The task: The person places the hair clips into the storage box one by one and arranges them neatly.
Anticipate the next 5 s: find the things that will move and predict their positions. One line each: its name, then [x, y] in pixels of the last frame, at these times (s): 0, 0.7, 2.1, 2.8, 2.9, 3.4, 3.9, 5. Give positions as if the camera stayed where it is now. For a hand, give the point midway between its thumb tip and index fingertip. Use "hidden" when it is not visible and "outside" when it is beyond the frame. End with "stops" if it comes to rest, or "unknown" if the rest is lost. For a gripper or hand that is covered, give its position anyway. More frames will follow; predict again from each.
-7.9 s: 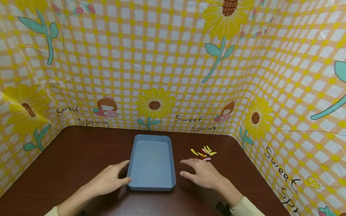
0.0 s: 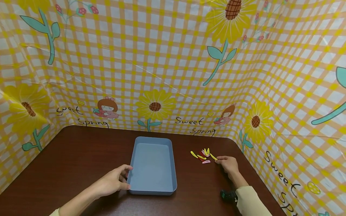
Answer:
yellow hair clip: [214, 157] [213, 158] [214, 157] [213, 153] [211, 152] [201, 147] [191, 143] [172, 138]
right hand: [224, 159] [225, 159] [226, 158] [223, 153] [221, 152] [212, 148] [203, 143] [184, 138]

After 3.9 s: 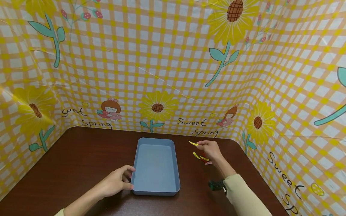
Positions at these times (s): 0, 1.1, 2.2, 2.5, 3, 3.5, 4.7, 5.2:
yellow hair clip: [194, 144] [174, 138] [155, 139] [151, 141] [147, 144] [144, 146] stops
right hand: [206, 144] [187, 139] [168, 139] [164, 141] [160, 143] [158, 145] stops

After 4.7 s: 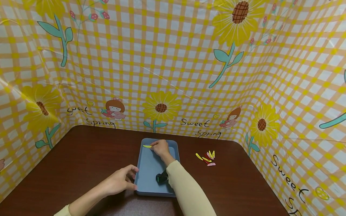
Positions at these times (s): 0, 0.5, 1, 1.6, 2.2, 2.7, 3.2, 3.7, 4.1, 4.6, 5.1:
right hand: [161, 146] [161, 146] [164, 144] [172, 142] [183, 144] [194, 147] [204, 150] [211, 154] [215, 156] [218, 159] [221, 161]

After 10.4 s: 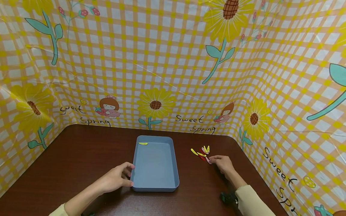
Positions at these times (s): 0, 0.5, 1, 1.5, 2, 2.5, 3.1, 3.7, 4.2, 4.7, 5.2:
pink hair clip: [208, 160] [209, 161] [208, 161] [208, 161] [209, 160] [204, 154] [194, 147] [183, 141] [174, 138] [164, 137] [155, 137]
right hand: [218, 159] [218, 162] [218, 162] [219, 162] [219, 160] [215, 155] [206, 147] [195, 141] [186, 139] [177, 137] [168, 137]

